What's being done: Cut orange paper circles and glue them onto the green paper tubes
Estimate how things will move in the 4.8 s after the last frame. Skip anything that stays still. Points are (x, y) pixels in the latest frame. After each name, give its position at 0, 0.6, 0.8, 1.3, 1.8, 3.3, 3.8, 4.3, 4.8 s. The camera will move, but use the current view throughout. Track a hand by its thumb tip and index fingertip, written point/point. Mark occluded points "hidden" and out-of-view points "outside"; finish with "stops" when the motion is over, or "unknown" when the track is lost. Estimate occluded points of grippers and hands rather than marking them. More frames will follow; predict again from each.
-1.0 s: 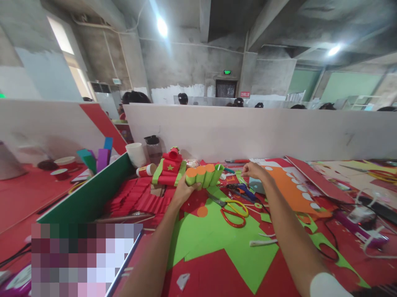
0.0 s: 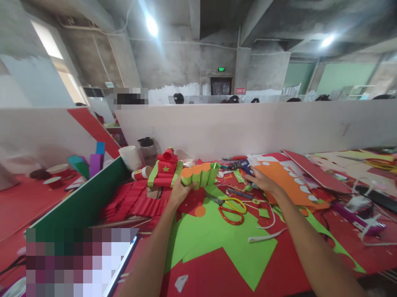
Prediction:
right hand: (243, 176)/(245, 175) (245, 173)/(243, 172) (240, 171)/(245, 182) (234, 175)/(240, 180) (233, 175)/(240, 180) (233, 174)/(240, 179) (235, 172)/(238, 176) (238, 170)/(244, 178) (240, 170)/(246, 176)

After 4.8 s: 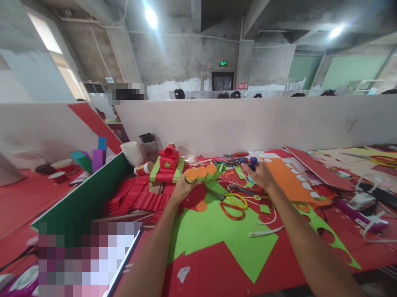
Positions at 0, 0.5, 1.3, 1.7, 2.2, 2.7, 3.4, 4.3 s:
right hand: (242, 166)/(248, 172) (243, 166)/(250, 173) (244, 165)/(251, 172) (245, 166)/(254, 172) (246, 167)/(254, 173) (244, 167)/(252, 172) (241, 170)/(251, 175) (235, 171)/(243, 177)

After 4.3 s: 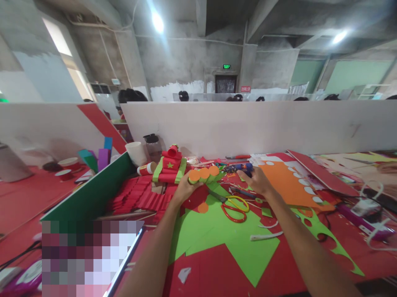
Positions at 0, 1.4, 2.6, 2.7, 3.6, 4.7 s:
blue hot glue gun: (241, 168) (244, 168) (244, 168) (244, 168) (250, 164) (241, 172)
right hand: (238, 173)/(245, 179) (242, 172)/(252, 178) (241, 173)/(248, 178) (241, 173)/(249, 179) (246, 167)/(254, 177) (245, 186)/(245, 182)

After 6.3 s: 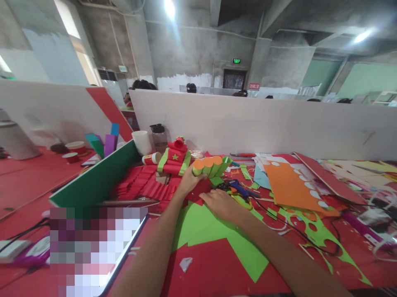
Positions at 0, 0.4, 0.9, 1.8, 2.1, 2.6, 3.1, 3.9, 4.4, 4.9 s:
orange paper circle: (209, 195) (210, 192) (234, 153) (226, 158) stops
right hand: (210, 203)/(202, 200) (210, 196)/(206, 188) (237, 154)/(234, 152) (231, 162)/(223, 159) (231, 164)/(223, 162) (230, 164)/(224, 163) (230, 163)/(226, 164) (231, 164)/(226, 165) (236, 157)/(231, 152) (225, 169)/(223, 154)

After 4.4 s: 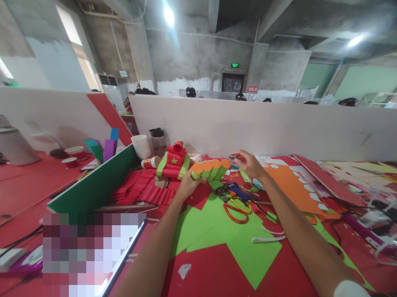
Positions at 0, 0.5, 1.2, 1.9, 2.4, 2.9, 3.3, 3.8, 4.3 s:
row of green paper tubes with orange caps: (210, 170) (210, 170) (211, 171) (211, 171) (211, 171) (211, 171) (210, 167) (216, 155) (210, 167)
left hand: (206, 178)/(203, 171) (205, 178)/(203, 171) (207, 178)/(204, 171) (206, 179)/(204, 170) (206, 179)/(204, 171) (206, 179)/(204, 171) (207, 173)/(201, 165) (211, 151)/(207, 150) (199, 163)/(193, 161)
right hand: (235, 160)/(230, 156) (224, 172)/(222, 157) (224, 167)/(222, 160) (227, 161)/(225, 164) (228, 162)/(226, 164) (230, 163)/(226, 161) (227, 168)/(225, 159) (232, 158)/(233, 153) (223, 167)/(225, 165)

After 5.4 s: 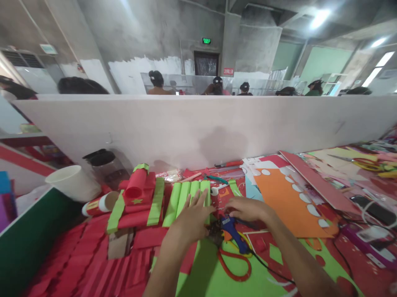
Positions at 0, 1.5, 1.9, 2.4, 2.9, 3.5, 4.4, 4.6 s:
blue hot glue gun: (231, 229) (226, 229) (215, 238) (211, 236) (211, 234) (214, 238) stops
left hand: (203, 231)/(217, 212) (218, 236)/(213, 233) (207, 244)/(198, 240) (203, 245)/(197, 238) (201, 244)/(199, 237) (204, 247)/(200, 239) (204, 245)/(200, 239) (204, 244)/(200, 238)
right hand: (232, 215)/(226, 216) (228, 237)/(227, 217) (234, 180)/(232, 181) (224, 177)/(221, 176) (223, 175)/(225, 177) (223, 171)/(224, 173) (222, 165)/(223, 168) (225, 157)/(222, 162)

